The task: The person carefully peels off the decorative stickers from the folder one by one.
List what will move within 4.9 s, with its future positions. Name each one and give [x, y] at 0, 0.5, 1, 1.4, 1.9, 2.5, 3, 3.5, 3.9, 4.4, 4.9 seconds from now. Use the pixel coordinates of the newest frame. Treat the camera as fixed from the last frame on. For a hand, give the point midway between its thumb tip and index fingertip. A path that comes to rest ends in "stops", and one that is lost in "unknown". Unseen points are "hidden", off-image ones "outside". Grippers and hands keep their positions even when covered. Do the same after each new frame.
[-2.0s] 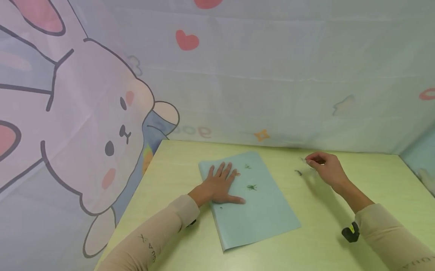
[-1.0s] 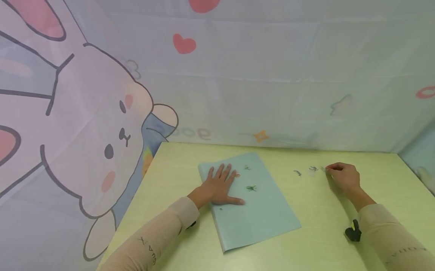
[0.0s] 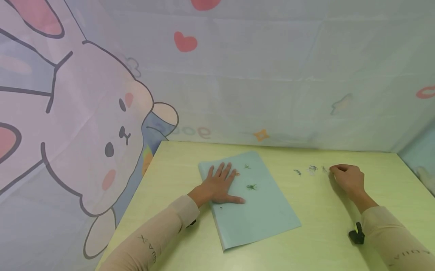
right hand: [323, 165] [318, 163] [298, 158] [274, 162] [254, 173] [250, 181] stops

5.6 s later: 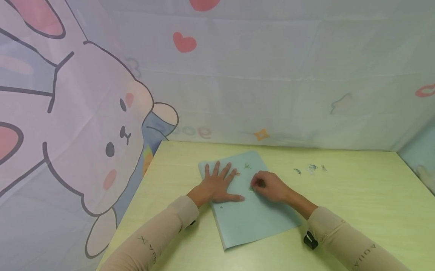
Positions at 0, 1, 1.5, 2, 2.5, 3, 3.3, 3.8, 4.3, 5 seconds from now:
large green plant sticker: [253, 187] [268, 168] [267, 171] [271, 171] [280, 169] [291, 165] [300, 164] [313, 162] [326, 162] [333, 167]
right hand: [249, 184] [263, 165] [263, 168] [267, 167] [275, 166] [286, 162] [294, 160] [307, 159] [319, 158] [327, 163]

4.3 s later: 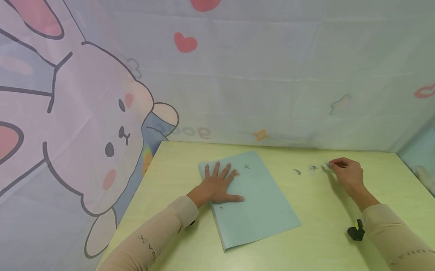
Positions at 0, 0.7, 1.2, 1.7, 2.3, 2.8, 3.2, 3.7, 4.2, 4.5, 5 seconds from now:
large green plant sticker: [328, 165] [335, 170] [335, 172] stops
right hand: [321, 161] [329, 166] [329, 168] [330, 169] [330, 167] [329, 167] [320, 162] [302, 159] [294, 159] [286, 160] [269, 163]

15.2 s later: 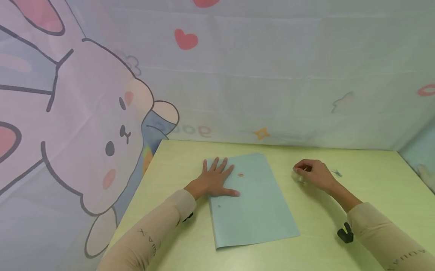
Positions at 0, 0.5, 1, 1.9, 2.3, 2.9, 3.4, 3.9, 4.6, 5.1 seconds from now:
right hand: [288, 168] [270, 165] [250, 166] [238, 170] [237, 171] [237, 171] [237, 172] [237, 172] [236, 171] [240, 170]

